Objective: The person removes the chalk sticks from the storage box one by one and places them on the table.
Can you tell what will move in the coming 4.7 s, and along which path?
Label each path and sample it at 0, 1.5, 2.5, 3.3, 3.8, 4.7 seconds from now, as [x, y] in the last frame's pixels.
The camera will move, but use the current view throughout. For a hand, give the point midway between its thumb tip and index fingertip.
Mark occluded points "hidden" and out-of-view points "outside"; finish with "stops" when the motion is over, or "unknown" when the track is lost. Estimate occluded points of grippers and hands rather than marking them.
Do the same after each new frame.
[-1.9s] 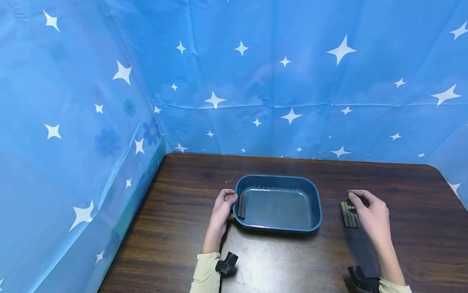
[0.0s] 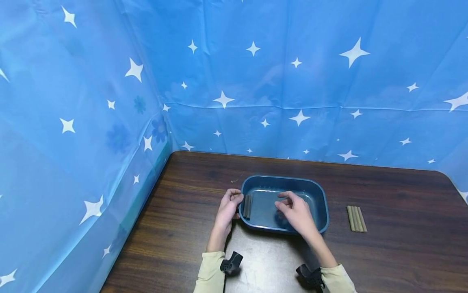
dark brown chalk stick: [249, 207] [249, 206] [252, 205] [284, 197] [316, 196] [355, 207]
right hand: [269, 195] [244, 191] [245, 193] [273, 184] [303, 181] [340, 191]

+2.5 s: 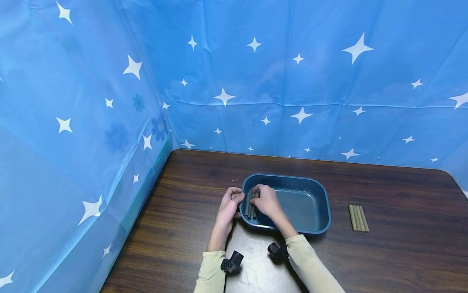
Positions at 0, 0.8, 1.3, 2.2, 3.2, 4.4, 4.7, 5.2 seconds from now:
dark brown chalk stick: [253, 204] [285, 196] [318, 195] [357, 206] [368, 218] stops
right hand: [245, 192] [274, 183] [304, 180] [342, 190] [352, 203] [351, 192] [339, 187] [314, 185]

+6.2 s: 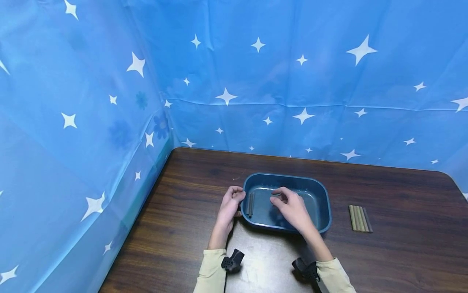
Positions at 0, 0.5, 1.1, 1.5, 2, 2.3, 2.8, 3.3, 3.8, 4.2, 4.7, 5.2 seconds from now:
dark gray chalk stick: [252, 204] [252, 204] [252, 203] [250, 203] [249, 203] [255, 203] [278, 202] [307, 201] [329, 203] [346, 206] [363, 211] [371, 217]
right hand: [263, 192] [251, 195] [243, 195] [243, 193] [246, 195] [250, 193] [269, 190] [296, 189] [318, 191] [334, 193] [349, 200] [357, 208]

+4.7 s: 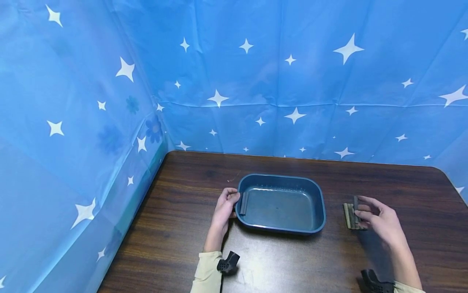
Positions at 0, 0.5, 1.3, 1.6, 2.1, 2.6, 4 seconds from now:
dark gray chalk stick: [356, 209] [365, 215] stops
right hand: [343, 198] [351, 206] [355, 209] [357, 209] [357, 200] [333, 192] [277, 190]

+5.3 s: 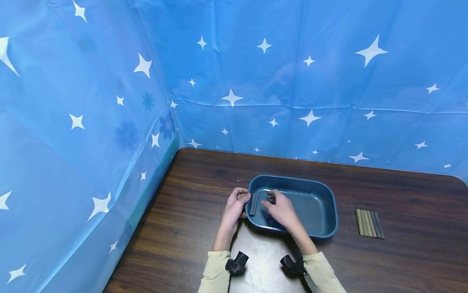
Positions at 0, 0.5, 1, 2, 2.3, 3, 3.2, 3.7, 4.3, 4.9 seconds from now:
blue-gray chalk stick: [254, 204] [254, 203] [254, 204] [270, 203] [282, 199] [308, 194] [316, 195] [331, 197] [354, 203] [379, 213]
right hand: [257, 193] [248, 194] [247, 196] [263, 192] [274, 188] [299, 185] [308, 185] [321, 187] [342, 192] [364, 202]

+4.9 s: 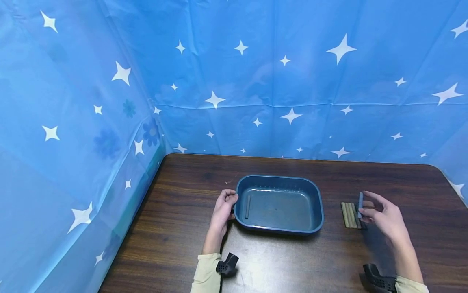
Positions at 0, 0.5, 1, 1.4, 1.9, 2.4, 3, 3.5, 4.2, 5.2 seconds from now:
blue-gray chalk stick: [361, 205] [371, 214] [368, 217] stops
right hand: [347, 195] [358, 207] [356, 210] [356, 209] [357, 203] [341, 194] [315, 189] [294, 190] [268, 196] [248, 195]

